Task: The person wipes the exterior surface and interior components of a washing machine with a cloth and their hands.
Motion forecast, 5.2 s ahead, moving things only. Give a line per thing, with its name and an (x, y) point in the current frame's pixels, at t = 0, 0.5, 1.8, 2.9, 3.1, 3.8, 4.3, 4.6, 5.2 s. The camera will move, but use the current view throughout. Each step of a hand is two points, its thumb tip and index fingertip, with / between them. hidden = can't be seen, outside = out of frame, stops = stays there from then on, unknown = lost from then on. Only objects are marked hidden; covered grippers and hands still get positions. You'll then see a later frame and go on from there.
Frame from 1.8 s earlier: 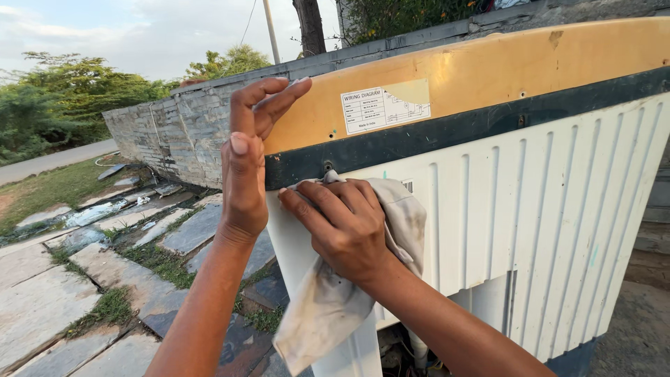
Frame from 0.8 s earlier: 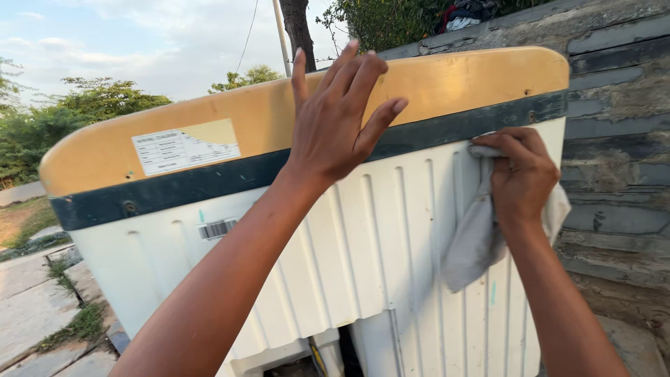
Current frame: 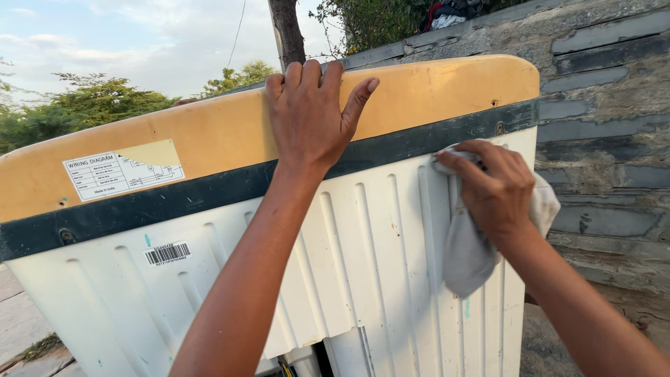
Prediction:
light gray cloth: (479, 230) (471, 228) (422, 250) (498, 223) (567, 196) (509, 232) (547, 207) (554, 272) (505, 315)
left hand: (374, 84)/(339, 79) (383, 80)/(337, 73) (383, 83)/(335, 74) (379, 85)/(335, 72) (382, 81)/(334, 61) (380, 83)/(335, 66) (381, 84)/(334, 68) (377, 85)/(335, 71) (414, 264)/(399, 247)
right hand: (457, 160)/(439, 158) (467, 168)/(449, 144) (436, 172)/(414, 165) (542, 150)/(521, 127) (536, 160)/(525, 134) (520, 143)/(500, 141) (580, 142)/(594, 137) (589, 219)/(586, 215) (526, 245)/(507, 247)

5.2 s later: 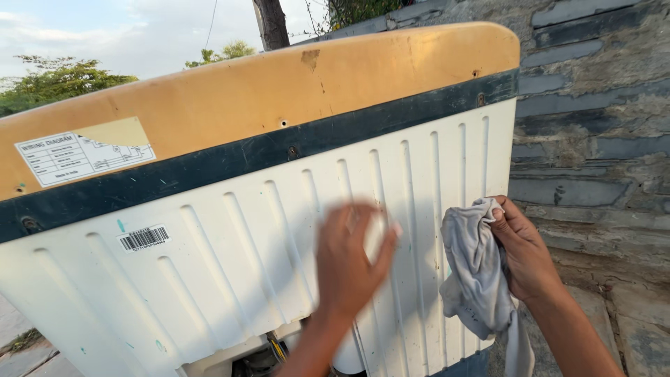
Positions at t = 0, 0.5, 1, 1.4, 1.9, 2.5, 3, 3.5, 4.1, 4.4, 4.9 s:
light gray cloth: (479, 274) (466, 290) (435, 321) (428, 330) (440, 314) (385, 220) (380, 244) (387, 281) (391, 312) (375, 225) (400, 298)
left hand: (395, 231)/(380, 216) (435, 333)/(421, 318) (378, 274)/(370, 284) (379, 266)/(365, 281) (422, 301)/(426, 277) (321, 164)/(320, 135) (322, 154)/(321, 115) (318, 152)/(318, 114) (317, 155)/(315, 118) (318, 154)/(315, 115) (335, 182)/(323, 141)
right hand: (497, 209)/(480, 213) (465, 226)/(470, 223) (459, 285)/(468, 269) (441, 297)/(421, 284) (461, 258)/(430, 263) (386, 188)/(377, 154) (370, 215)/(363, 165) (375, 238)/(363, 195) (378, 272)/(368, 232) (369, 191)/(347, 149) (381, 263)/(372, 221)

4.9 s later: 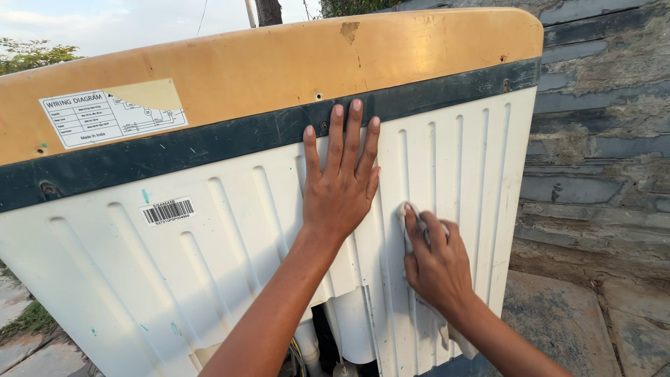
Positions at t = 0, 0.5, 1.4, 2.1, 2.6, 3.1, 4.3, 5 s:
light gray cloth: (434, 288) (429, 326) (429, 326) (435, 343) (457, 294) (453, 263) (412, 248) (411, 276)
left hand: (379, 165)/(377, 119) (380, 196)/(377, 156) (375, 198)/(373, 161) (376, 199)/(376, 160) (375, 183)/(369, 149) (339, 126)/(306, 61) (354, 166)/(337, 109) (353, 169)/(337, 113)
right hand: (413, 252)/(409, 209) (419, 320)/(411, 279) (420, 304)/(408, 278) (424, 340)/(411, 325) (431, 219)/(408, 197) (437, 236)/(416, 218) (391, 181)/(373, 144) (394, 232)/(374, 199)

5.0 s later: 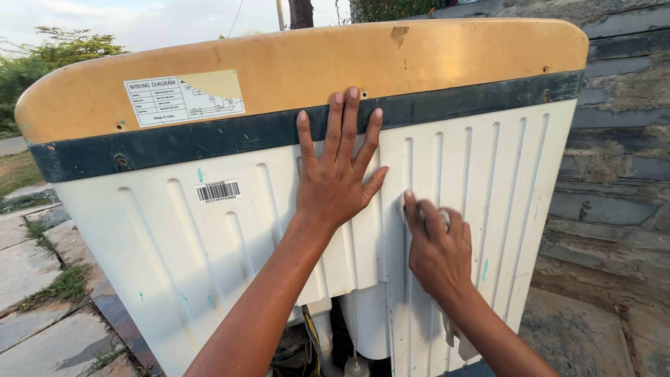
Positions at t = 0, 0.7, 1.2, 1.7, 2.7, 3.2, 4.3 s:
light gray cloth: (440, 274) (411, 264) (394, 310) (401, 250) (419, 295) (396, 330) (405, 231)
left hand: (389, 166)/(379, 112) (384, 167)/(373, 118) (386, 168)/(377, 121) (382, 169)/(373, 121) (343, 152)/(369, 123) (355, 145)/(362, 114) (342, 139)/(358, 110)
right hand: (424, 231)/(407, 197) (399, 245)/(402, 198) (400, 313)/(406, 275) (404, 209)/(403, 159) (377, 242)/(371, 209) (381, 304)/(375, 277) (365, 154)/(363, 134)

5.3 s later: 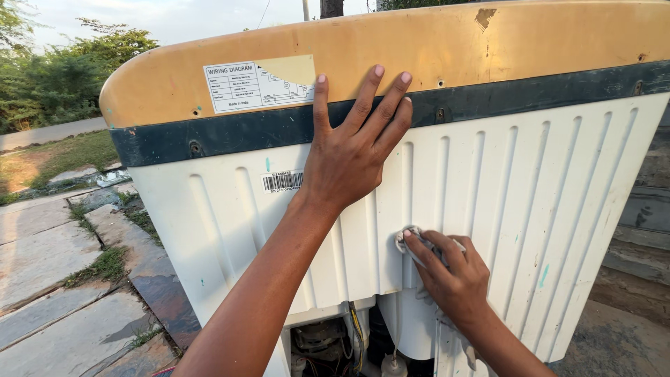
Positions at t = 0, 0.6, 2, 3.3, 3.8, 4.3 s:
light gray cloth: (440, 298) (425, 273) (434, 269) (470, 305) (481, 340) (420, 357)
left hand: (375, 128)/(404, 104) (376, 133)/(400, 110) (346, 151)/(367, 113) (436, 237)/(430, 199) (416, 226)/(431, 198) (397, 227)/(423, 202)
right hand: (413, 249)/(405, 232) (412, 194)/(404, 166) (402, 171)/(392, 149) (466, 277)/(448, 255) (461, 300)/(442, 290) (421, 352)/(402, 343)

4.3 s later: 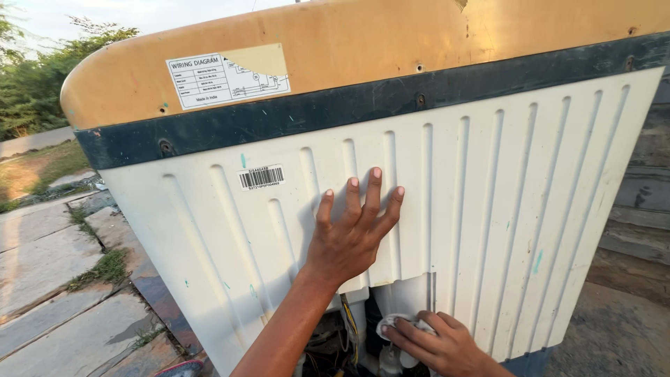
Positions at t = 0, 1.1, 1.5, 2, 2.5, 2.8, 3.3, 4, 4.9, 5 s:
light gray cloth: (403, 340) (459, 347) (462, 354) (456, 359) (409, 367) outside (434, 374) (393, 324) (395, 313) (398, 307)
left hand: (372, 214)/(396, 187) (391, 234)/(384, 204) (394, 247)/(390, 217) (467, 370)/(434, 331) (386, 354)/(390, 347) (384, 359)/(391, 357) outside/(412, 373) (403, 325)/(395, 307) (411, 295)/(400, 290) (415, 292)/(403, 286)
right hand: (405, 335)/(385, 328) (439, 304)/(415, 289) (451, 307)/(445, 292) (461, 311)/(452, 294) (441, 351)/(436, 331) (437, 366)/(434, 375) (449, 328)/(441, 328) (467, 281)/(480, 266) (437, 263)/(434, 247) (437, 262)/(434, 247)

